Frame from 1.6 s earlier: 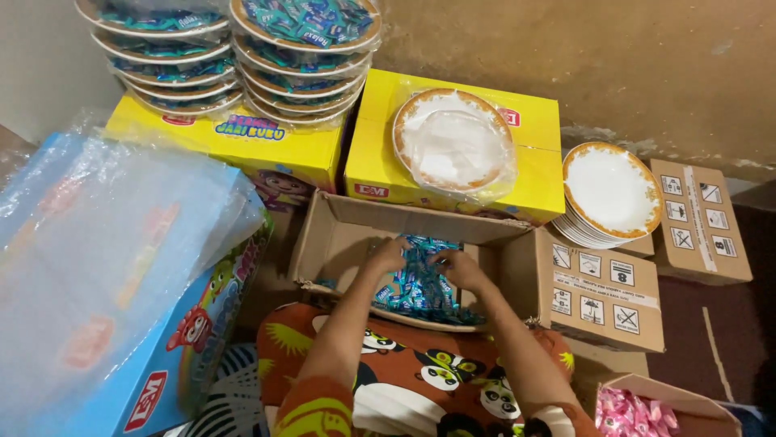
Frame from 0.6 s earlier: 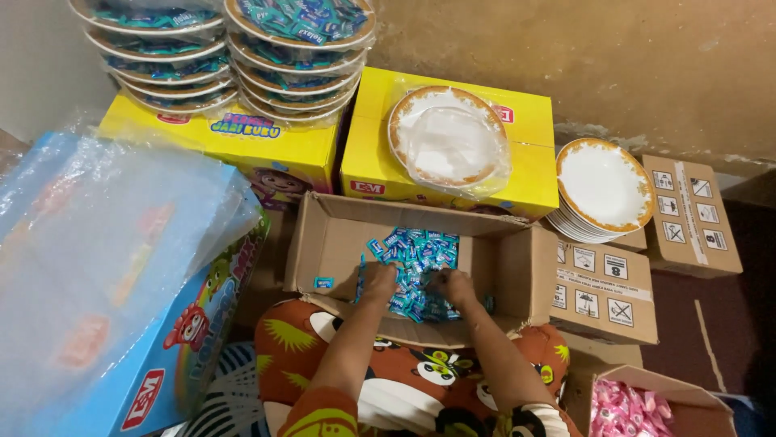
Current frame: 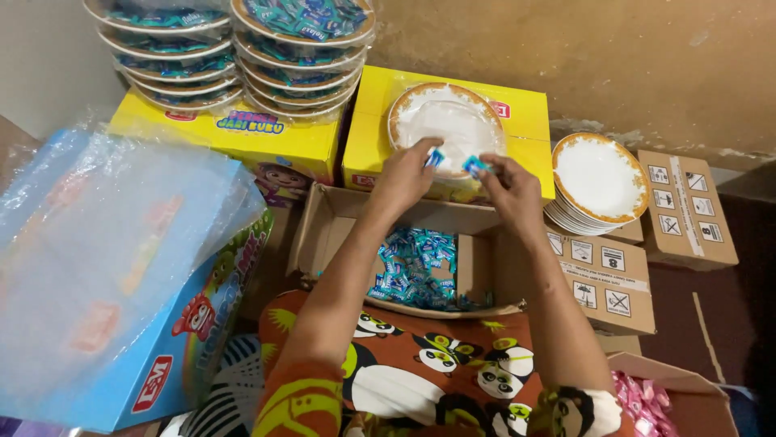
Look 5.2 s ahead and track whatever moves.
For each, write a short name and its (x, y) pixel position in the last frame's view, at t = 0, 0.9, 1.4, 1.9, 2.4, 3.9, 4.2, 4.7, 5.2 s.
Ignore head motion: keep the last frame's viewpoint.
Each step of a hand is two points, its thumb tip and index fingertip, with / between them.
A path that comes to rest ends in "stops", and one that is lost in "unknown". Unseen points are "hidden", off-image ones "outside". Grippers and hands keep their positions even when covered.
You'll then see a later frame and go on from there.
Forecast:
blue wrapped candy: (475, 165) (452, 134) (452, 134) (452, 134) (452, 134) hidden hidden hidden hidden
blue wrapped candy: hidden hidden hidden (458, 236) (437, 159) hidden hidden hidden hidden
blue wrapped candy: hidden hidden hidden hidden hidden hidden (446, 151) (425, 144) (425, 144)
blue wrapped candy: hidden hidden hidden hidden hidden (447, 268) (473, 171) (440, 148) (440, 148)
left hand: (430, 171)/(440, 145) (355, 284)/(352, 279) (368, 305)/(376, 292) (406, 233)/(417, 227) (398, 186)/(406, 179) (399, 270)/(408, 264) (426, 165)/(452, 144) (394, 263)/(406, 257) (395, 303)/(391, 298)
right hand: (482, 175)/(482, 157) (452, 295)/(461, 287) (449, 317)/(445, 310) (465, 244)/(462, 235) (451, 156)/(438, 154) (446, 274)/(443, 268) (485, 173)/(483, 155) (439, 278)/(435, 272) (432, 309)/(427, 305)

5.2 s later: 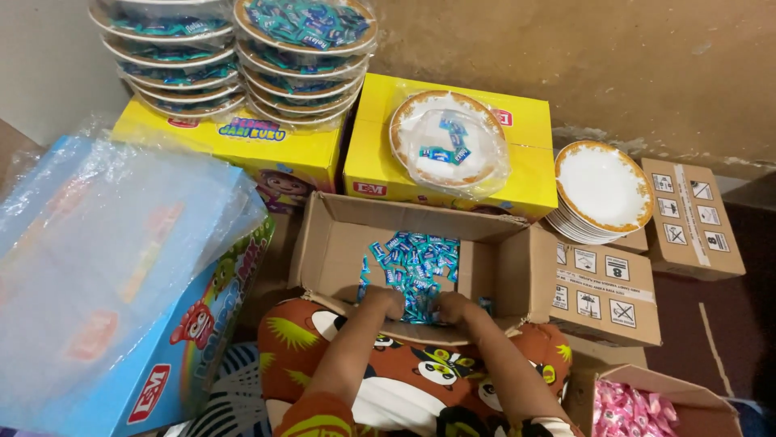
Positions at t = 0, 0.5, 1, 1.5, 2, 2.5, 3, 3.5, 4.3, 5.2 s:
blue wrapped candy: hidden (448, 278) (477, 159) (453, 168) (453, 168) (453, 168) hidden hidden hidden hidden
left hand: (400, 312)/(395, 306) (397, 290)/(399, 289) (429, 154)/(450, 132) (394, 292)/(401, 287) (391, 319)/(393, 309) (387, 274)/(389, 263) (428, 149)/(453, 124) (412, 237)/(418, 226) (389, 298)/(402, 287) (432, 175)/(457, 148)
right hand: (437, 317)/(432, 313) (443, 289)/(440, 279) (500, 157)/(487, 130) (441, 300)/(442, 289) (433, 325)/(429, 317) (432, 298)/(432, 290) (480, 173)/(468, 148) (461, 157)/(445, 148) (431, 321)/(427, 308) (481, 183)/(479, 151)

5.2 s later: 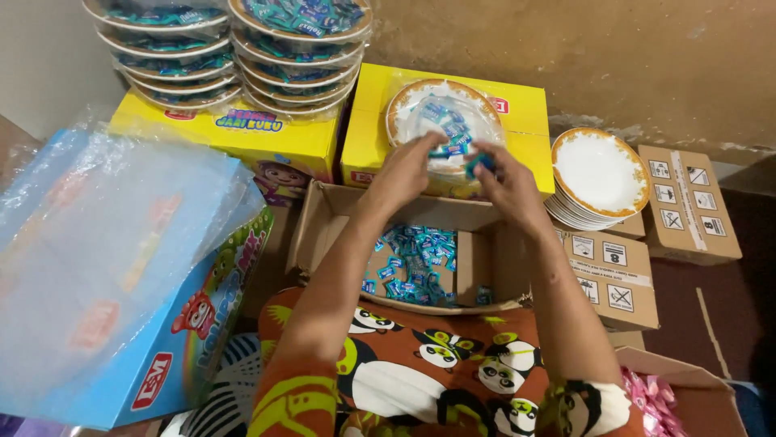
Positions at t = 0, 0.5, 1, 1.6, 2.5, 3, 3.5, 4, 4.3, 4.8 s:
blue wrapped candy: (440, 152) (419, 154) (419, 154) (419, 154) (419, 154) (419, 154) hidden hidden hidden hidden
blue wrapped candy: (479, 164) (448, 155) (448, 155) (448, 155) hidden hidden hidden hidden hidden hidden
blue wrapped candy: hidden hidden hidden hidden hidden hidden (427, 269) (474, 185) hidden hidden
left hand: (422, 169)/(445, 142) (387, 259)/(394, 251) (380, 303)/(379, 299) (396, 255)/(399, 252) (395, 227)/(394, 216) (392, 299)/(391, 290) (384, 280)/(384, 280) (398, 209)/(411, 196) (422, 138)/(430, 120) (397, 250)/(405, 236)
right hand: (470, 175)/(467, 144) (439, 275)/(432, 269) (429, 313)/(428, 307) (431, 272)/(428, 267) (443, 250)/(436, 244) (423, 308)/(427, 300) (426, 277)/(419, 271) (483, 194)/(478, 174) (479, 148)/(473, 134) (434, 264)/(426, 254)

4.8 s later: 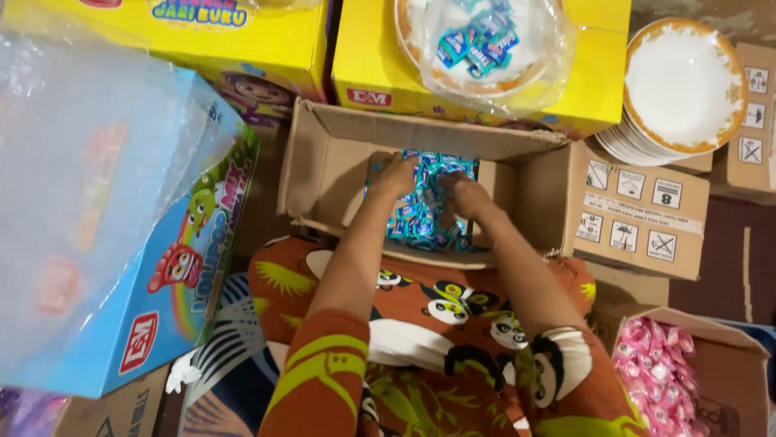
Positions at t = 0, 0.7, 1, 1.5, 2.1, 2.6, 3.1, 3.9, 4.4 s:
left hand: (406, 180)/(416, 162) (398, 188)/(400, 182) (399, 192)/(407, 184) (391, 193)/(396, 177) (446, 111)/(461, 97) (389, 226)/(396, 201) (396, 226)/(402, 215) (397, 180)/(410, 155) (462, 66)/(488, 19)
right hand: (449, 199)/(440, 186) (443, 204)/(439, 191) (445, 204)/(443, 204) (458, 197)/(457, 184) (522, 137)/(512, 128) (438, 234)/(428, 212) (438, 237)/(434, 213) (486, 227)/(488, 200) (525, 67)/(519, 36)

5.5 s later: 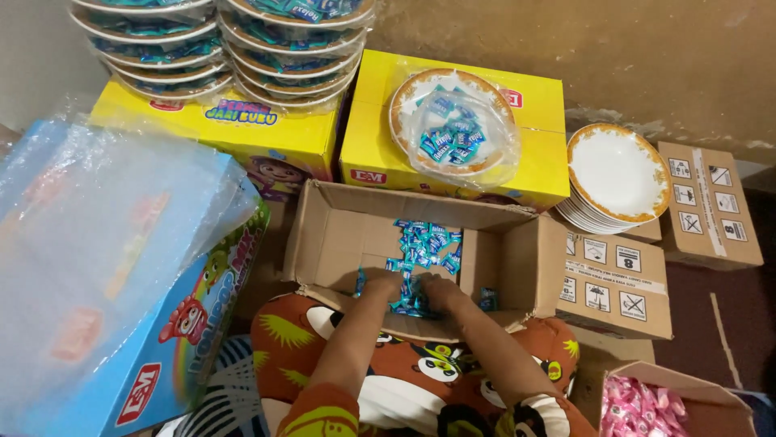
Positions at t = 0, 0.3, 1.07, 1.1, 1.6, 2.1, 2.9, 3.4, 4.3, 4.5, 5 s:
left hand: (391, 295)/(394, 283) (397, 282)/(391, 280) (453, 134)/(472, 105) (454, 133)/(472, 106) (395, 268)/(402, 259) (393, 284)/(394, 283) (443, 152)/(474, 125) (402, 281)/(416, 269) (391, 273)/(393, 273) (398, 261)/(412, 248) (437, 145)/(459, 118)
right hand: (428, 298)/(427, 281) (429, 282)/(429, 274) (493, 147)/(492, 123) (498, 146)/(495, 123) (435, 285)/(426, 270) (434, 290)/(430, 284) (501, 146)/(491, 124) (434, 295)/(428, 275) (432, 279)/(438, 273) (451, 265)/(448, 262) (503, 139)/(510, 106)

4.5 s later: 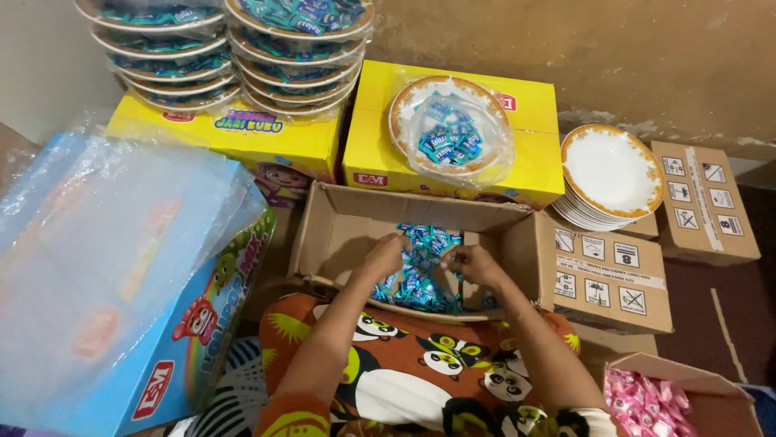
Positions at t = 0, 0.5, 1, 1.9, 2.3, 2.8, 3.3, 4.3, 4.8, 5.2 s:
left hand: (395, 262)/(408, 249) (425, 146)/(445, 119) (401, 280)/(413, 264) (396, 278)/(397, 278) (396, 273)/(402, 263) (441, 152)/(461, 129) (390, 261)/(398, 252) (396, 273)/(406, 264) (420, 240)/(435, 234) (410, 256)/(425, 249)
right hand: (447, 264)/(444, 261) (488, 137)/(493, 105) (433, 281)/(428, 271) (434, 293)/(428, 281) (444, 288)/(451, 282) (479, 167)/(481, 148) (442, 278)/(441, 268) (435, 276)/(430, 272) (435, 306)/(429, 282) (438, 298)/(438, 285)

